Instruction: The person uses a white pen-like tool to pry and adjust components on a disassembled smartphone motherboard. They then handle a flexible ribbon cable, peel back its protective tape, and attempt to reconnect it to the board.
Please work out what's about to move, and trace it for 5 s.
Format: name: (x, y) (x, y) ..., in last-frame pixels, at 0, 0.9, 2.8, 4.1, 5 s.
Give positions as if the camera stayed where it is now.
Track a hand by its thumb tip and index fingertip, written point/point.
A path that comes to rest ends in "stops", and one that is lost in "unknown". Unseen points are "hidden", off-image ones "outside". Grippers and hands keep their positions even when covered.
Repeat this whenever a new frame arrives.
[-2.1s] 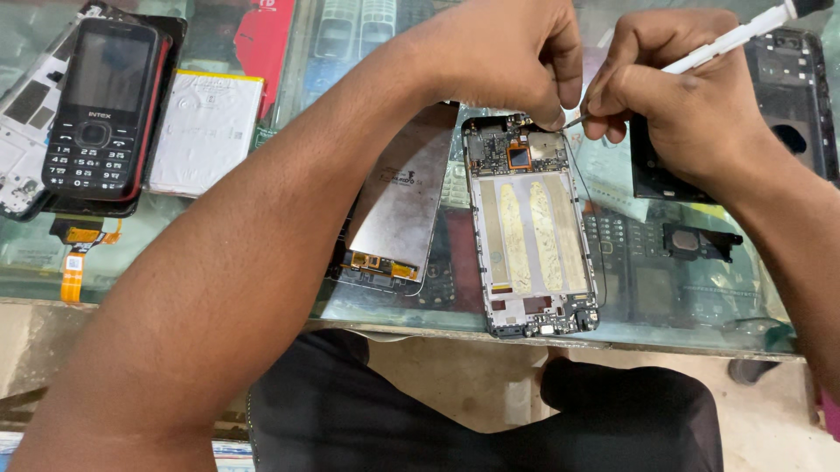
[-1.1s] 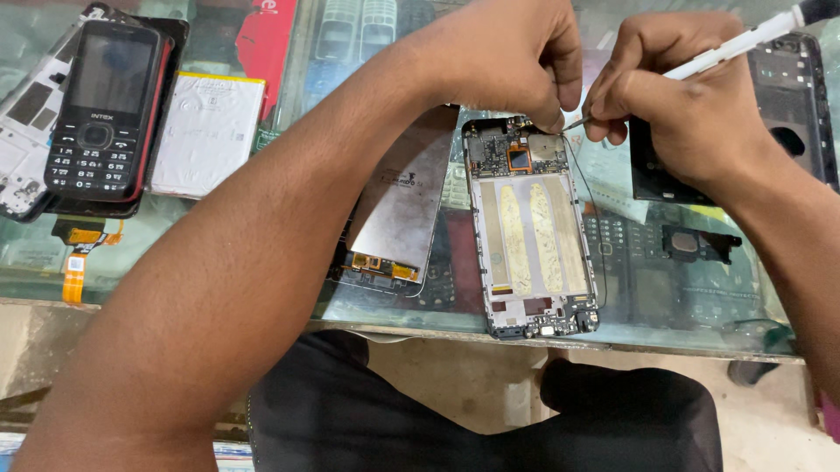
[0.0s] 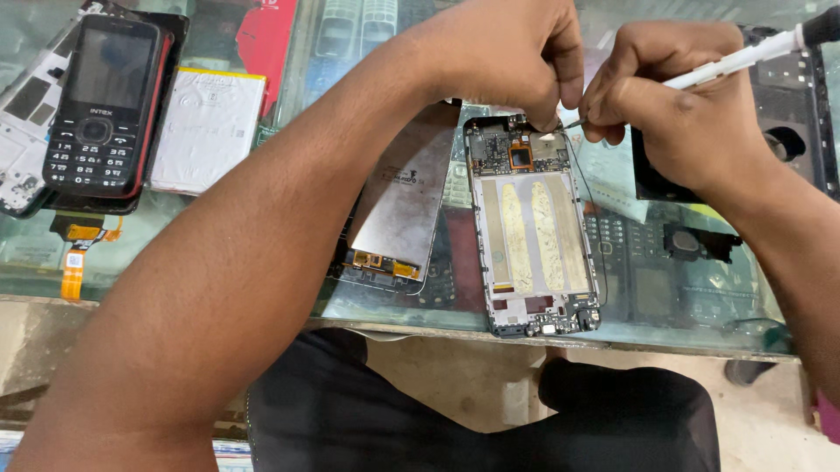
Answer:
white precision screwdriver: (722, 67) (695, 85) hidden outside outside
left hand: (537, 129)/(556, 99) (531, 127)/(545, 110) (542, 116)/(565, 100) (540, 117)/(565, 100) (544, 127)/(573, 103)
right hand: (599, 94)/(617, 118) (594, 97)/(602, 116) outside outside outside

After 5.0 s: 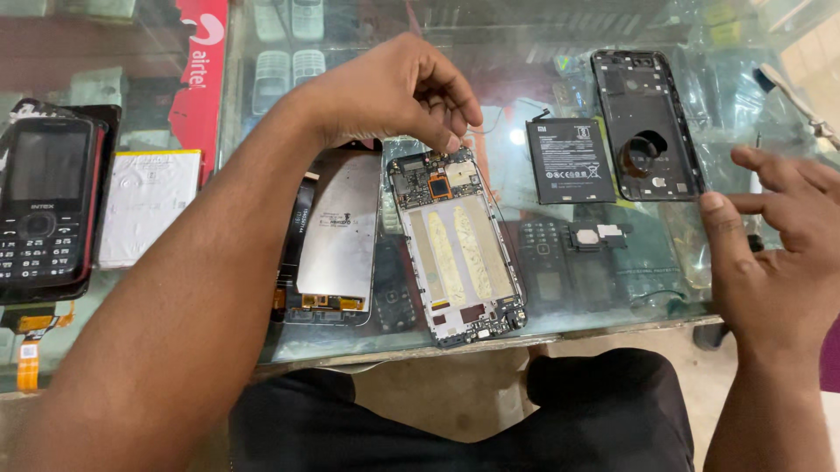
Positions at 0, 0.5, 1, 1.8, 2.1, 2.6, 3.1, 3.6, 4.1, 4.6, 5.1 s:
black and orange ribbon cable: (640, 153) (640, 153) (640, 153) (670, 168) (534, 224) (485, 210) (490, 221) (488, 225) (485, 229) (491, 220) (484, 225)
left hand: (448, 150)/(470, 125) (448, 152)/(471, 125) (448, 147)/(468, 124) (451, 147)/(468, 126) (476, 149)/(487, 121) (490, 208)/(526, 179) (479, 187)/(495, 163) (469, 172)/(482, 166) (458, 176)/(472, 172) stops
right hand: (716, 216)/(719, 211) (725, 224)/(726, 214) (685, 202)/(691, 176) (643, 217)/(648, 206) (531, 273)/(533, 256) (513, 254)/(505, 232) (527, 270)/(520, 250) (523, 277)/(514, 259) (523, 274)/(517, 257) (536, 241)/(539, 238) (533, 254)/(523, 246)

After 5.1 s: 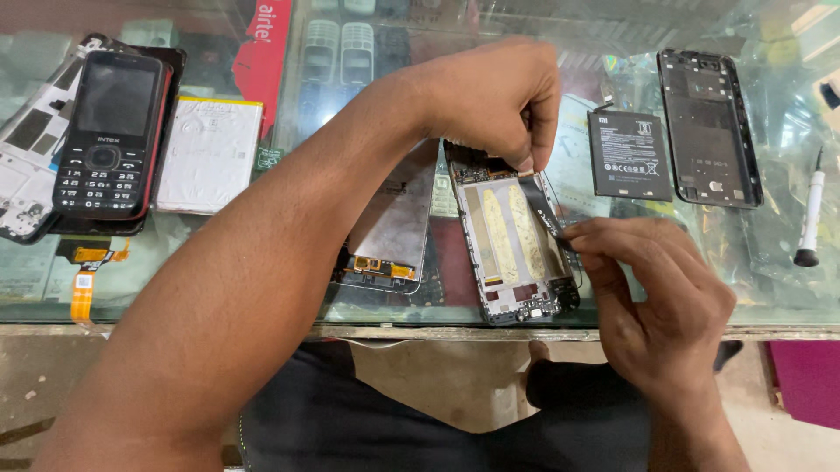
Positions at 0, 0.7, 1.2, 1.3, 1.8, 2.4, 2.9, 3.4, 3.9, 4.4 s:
black and orange ribbon cable: (543, 214) (538, 213) (539, 213) (539, 211) (541, 211) (534, 212) (535, 207) (536, 207) (539, 206) (562, 197)
right hand: (593, 249)/(588, 238) (595, 243)/(586, 234) (589, 230)/(584, 225) (592, 229)/(586, 223) (596, 226)/(594, 221) (583, 232)/(580, 226) (582, 240)/(586, 239) (586, 231)/(591, 233) (596, 226)/(597, 226) (597, 224)/(598, 219)

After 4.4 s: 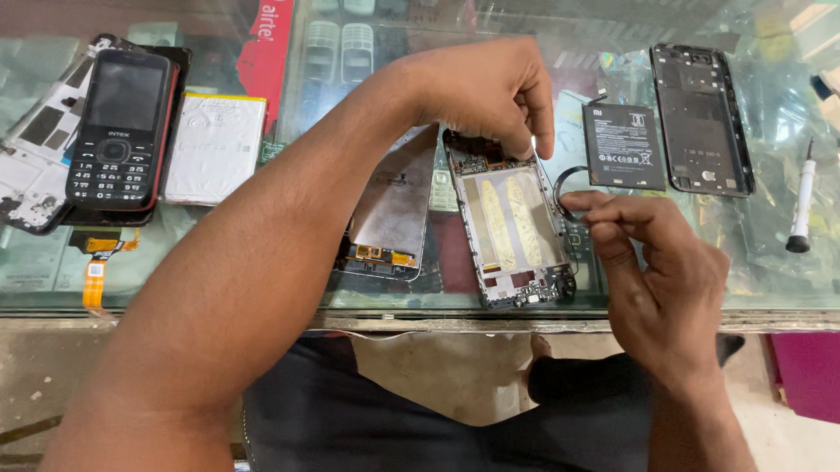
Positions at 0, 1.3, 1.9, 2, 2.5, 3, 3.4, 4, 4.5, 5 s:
black and orange ribbon cable: (559, 190) (569, 238) (573, 249) (577, 248) (567, 240) (566, 245) (569, 238) (563, 231) (566, 234) (567, 247)
left hand: (515, 155)/(540, 153) (532, 234)/(571, 218) (520, 234)/(561, 223) (520, 234)/(561, 223) (515, 204)/(562, 193) (522, 227)/(577, 206) (534, 241)/(569, 227) (523, 255)/(556, 230) (532, 256)/(546, 224) (524, 253)/(549, 227)
right hand: (593, 216)/(595, 211) (583, 275)/(564, 254) (563, 292)/(568, 274) (565, 294)/(567, 271) (586, 289)/(563, 257) (584, 292)/(566, 257) (574, 289)/(562, 258) (540, 300)/(555, 261) stops

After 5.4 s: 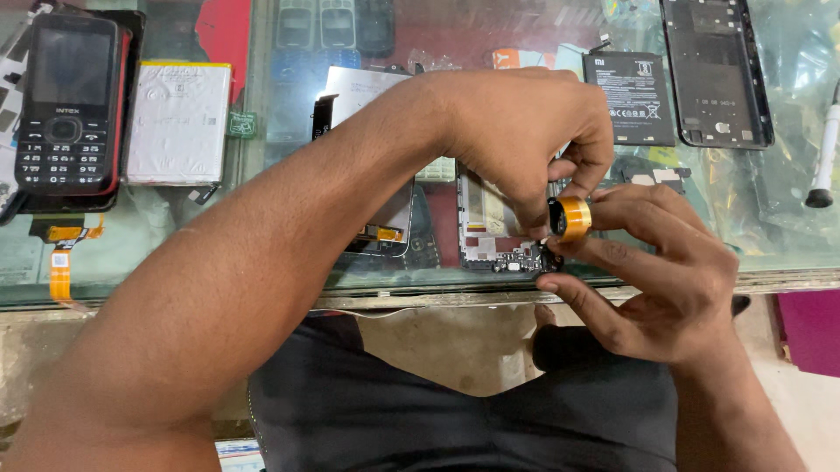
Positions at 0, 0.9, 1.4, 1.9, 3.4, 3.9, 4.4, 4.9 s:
black and orange ribbon cable: (570, 219) (569, 224) (567, 214) (564, 218) (546, 218) (557, 221) (567, 218) (570, 219)
left hand: (522, 232)/(547, 199) (527, 237)/(554, 199) (530, 233)/(551, 202) (525, 233)/(550, 204) (514, 238)/(531, 207) (527, 234)/(550, 206) stops

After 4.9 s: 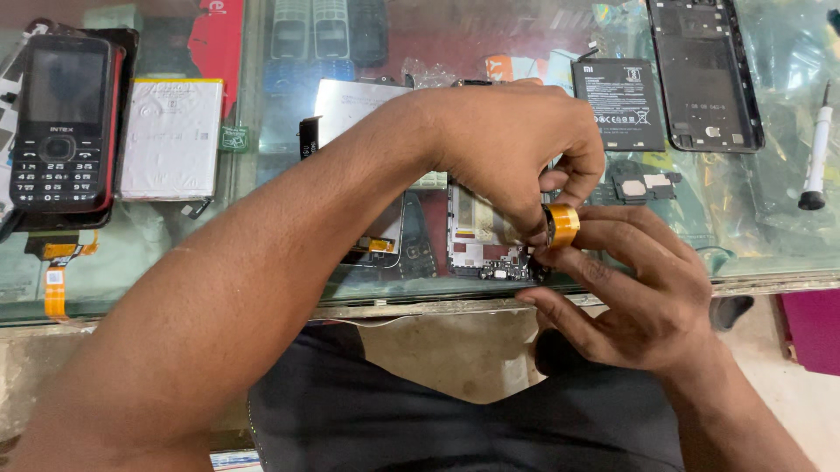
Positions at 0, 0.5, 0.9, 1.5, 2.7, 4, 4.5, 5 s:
black and orange ribbon cable: (560, 226) (553, 177) (596, 112) (623, 137) (566, 135) (532, 192) stops
left hand: (518, 232)/(537, 208) (550, 161)/(565, 162) (596, 110)/(610, 85) (610, 139)/(577, 144) (565, 115)/(577, 108) (521, 161)/(534, 150) stops
right hand: (521, 288)/(542, 247) (523, 291)/(561, 257) (596, 181)/(665, 136) (662, 122)/(678, 93) (566, 182)/(592, 145) (566, 252)/(550, 230) (568, 256)/(550, 240) (560, 268)/(545, 244)

